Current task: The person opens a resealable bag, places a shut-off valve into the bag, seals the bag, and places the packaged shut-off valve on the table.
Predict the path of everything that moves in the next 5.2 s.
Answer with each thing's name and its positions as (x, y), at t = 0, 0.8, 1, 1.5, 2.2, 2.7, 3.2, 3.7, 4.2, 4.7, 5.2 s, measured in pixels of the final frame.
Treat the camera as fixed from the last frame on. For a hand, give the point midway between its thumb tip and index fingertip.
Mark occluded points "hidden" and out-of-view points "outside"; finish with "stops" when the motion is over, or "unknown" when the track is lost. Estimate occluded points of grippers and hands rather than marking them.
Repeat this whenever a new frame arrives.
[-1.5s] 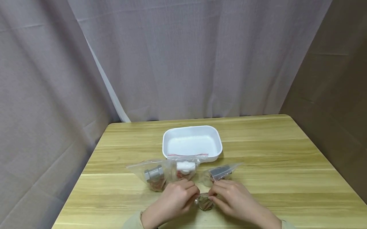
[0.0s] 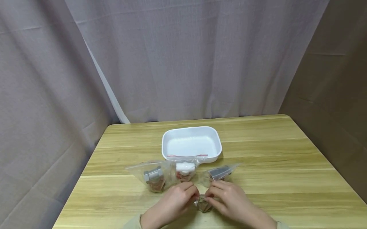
small clear bag with brass valve: (203, 204) (203, 204) (203, 203) (206, 206) (205, 205) (204, 204) (206, 207) (205, 211) (203, 211) (204, 210) (206, 209)
left hand: (203, 196) (203, 195) (203, 195) (209, 198) (208, 198) (208, 198) (213, 199) (206, 204) (201, 202) stops
right hand: (211, 199) (209, 197) (212, 197) (214, 200) (217, 200) (215, 200) (213, 201) (214, 205) (216, 205) (219, 205) (222, 203)

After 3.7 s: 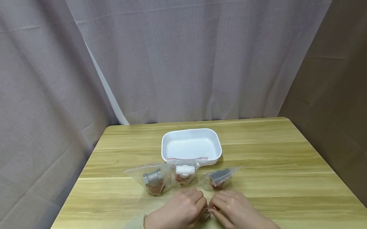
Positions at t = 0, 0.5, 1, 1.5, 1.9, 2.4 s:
small clear bag with brass valve: (205, 215) (203, 214) (204, 214) (206, 212) (221, 203) (247, 184)
left hand: (206, 208) (202, 206) (203, 206) (203, 206) (216, 198) (240, 182)
right hand: (215, 209) (217, 209) (219, 209) (223, 207) (237, 197) (260, 178)

